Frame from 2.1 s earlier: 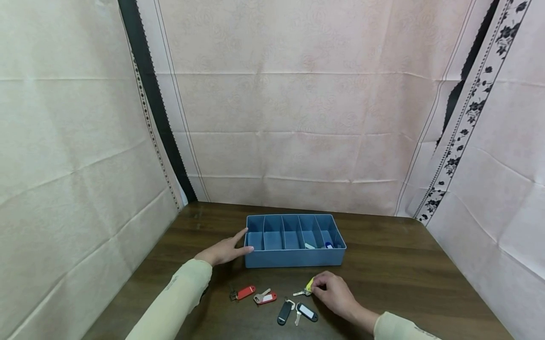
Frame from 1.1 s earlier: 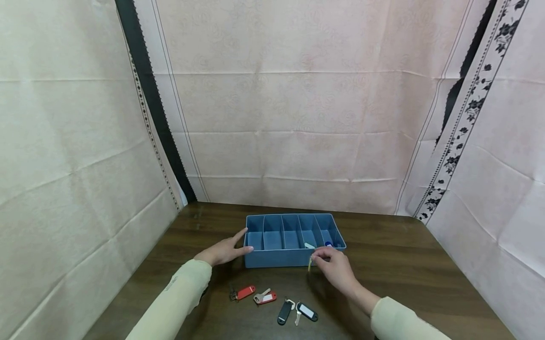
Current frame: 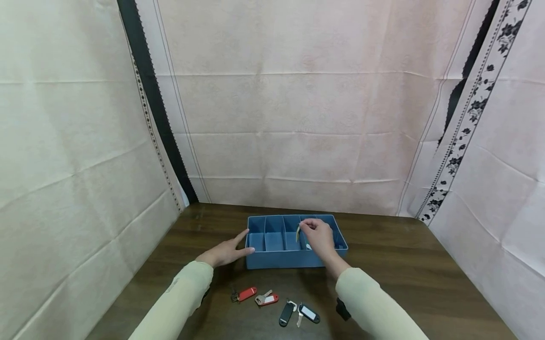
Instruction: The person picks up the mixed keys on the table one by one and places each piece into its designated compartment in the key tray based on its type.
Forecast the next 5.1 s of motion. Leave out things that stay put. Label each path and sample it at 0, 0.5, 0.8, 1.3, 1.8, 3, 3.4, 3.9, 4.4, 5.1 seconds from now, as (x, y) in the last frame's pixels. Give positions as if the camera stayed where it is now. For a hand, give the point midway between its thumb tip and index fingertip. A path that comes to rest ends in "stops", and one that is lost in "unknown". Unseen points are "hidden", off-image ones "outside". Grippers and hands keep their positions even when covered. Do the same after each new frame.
key with yellow tag: (298, 232) (293, 229) (297, 248) stops
left hand: (249, 239) (249, 239) (249, 239) (250, 240) (244, 234) (237, 260) (242, 271) (239, 287) (238, 296) (238, 299)
right hand: (298, 224) (294, 219) (293, 217) (309, 221) (325, 229) (328, 236) stops

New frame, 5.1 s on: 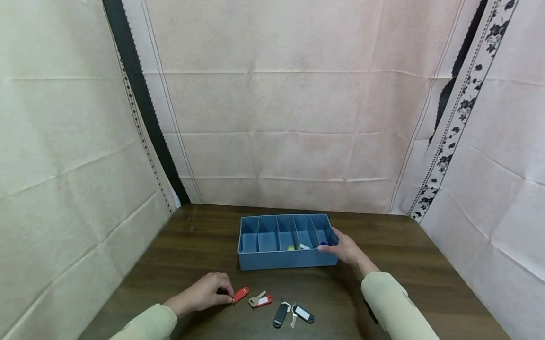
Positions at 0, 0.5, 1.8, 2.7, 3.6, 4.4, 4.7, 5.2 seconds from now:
key with red tag: (240, 295) (239, 291) (237, 257) (246, 231) (247, 229) (252, 249) stops
left hand: (231, 301) (233, 297) (233, 255) (242, 223) stops

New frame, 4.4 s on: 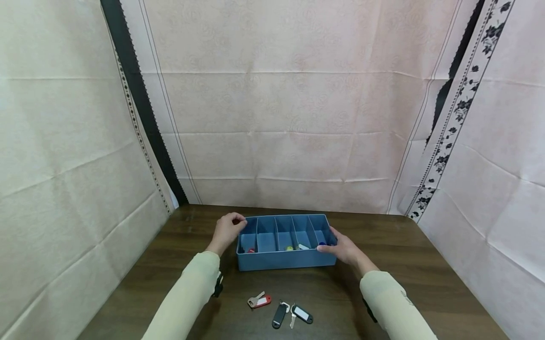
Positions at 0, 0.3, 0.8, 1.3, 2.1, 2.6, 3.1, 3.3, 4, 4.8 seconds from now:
left hand: (244, 221) (244, 220) (242, 222) (244, 226) (243, 237) (245, 251) (250, 273) (251, 285) (253, 301) (252, 306)

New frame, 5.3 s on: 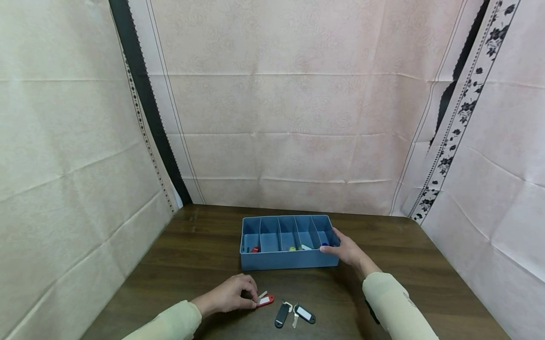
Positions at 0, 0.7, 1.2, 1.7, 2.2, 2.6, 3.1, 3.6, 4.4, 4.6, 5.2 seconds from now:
key with red tag and white label: (265, 300) (264, 296) (262, 291) (257, 286) (258, 273) (258, 263) (260, 254) (259, 243) (258, 230) (257, 228) (253, 230)
left hand: (255, 305) (255, 302) (255, 289) (256, 278) (256, 265) (256, 255) (258, 245) (257, 235) (255, 220) (253, 218) (251, 217)

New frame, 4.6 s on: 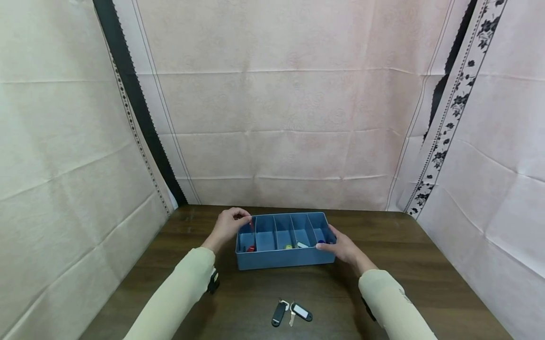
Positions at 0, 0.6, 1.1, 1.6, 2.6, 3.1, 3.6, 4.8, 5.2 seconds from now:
key with red tag and white label: (252, 228) (247, 230) (247, 248) stops
left hand: (248, 218) (245, 217) (247, 218) (251, 221) (270, 248) (278, 276) (279, 297) (279, 304) (279, 304)

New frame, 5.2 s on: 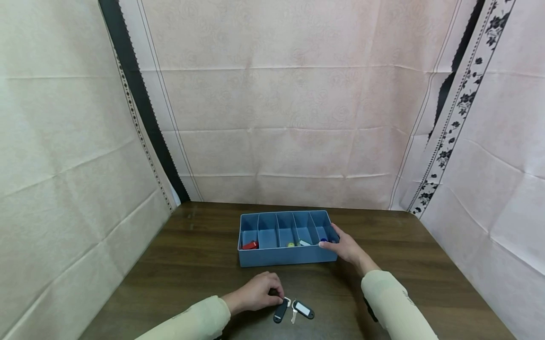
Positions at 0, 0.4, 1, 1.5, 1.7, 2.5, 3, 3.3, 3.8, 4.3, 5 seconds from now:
key with black tag: (281, 311) (281, 310) (281, 309) (283, 301) (282, 296) (282, 271) (282, 254) (281, 241) (276, 223) (272, 218) (267, 238)
left hand: (281, 302) (280, 301) (280, 295) (280, 287) (280, 283) (280, 264) (280, 245) (279, 232) (273, 214) (269, 207) (269, 203)

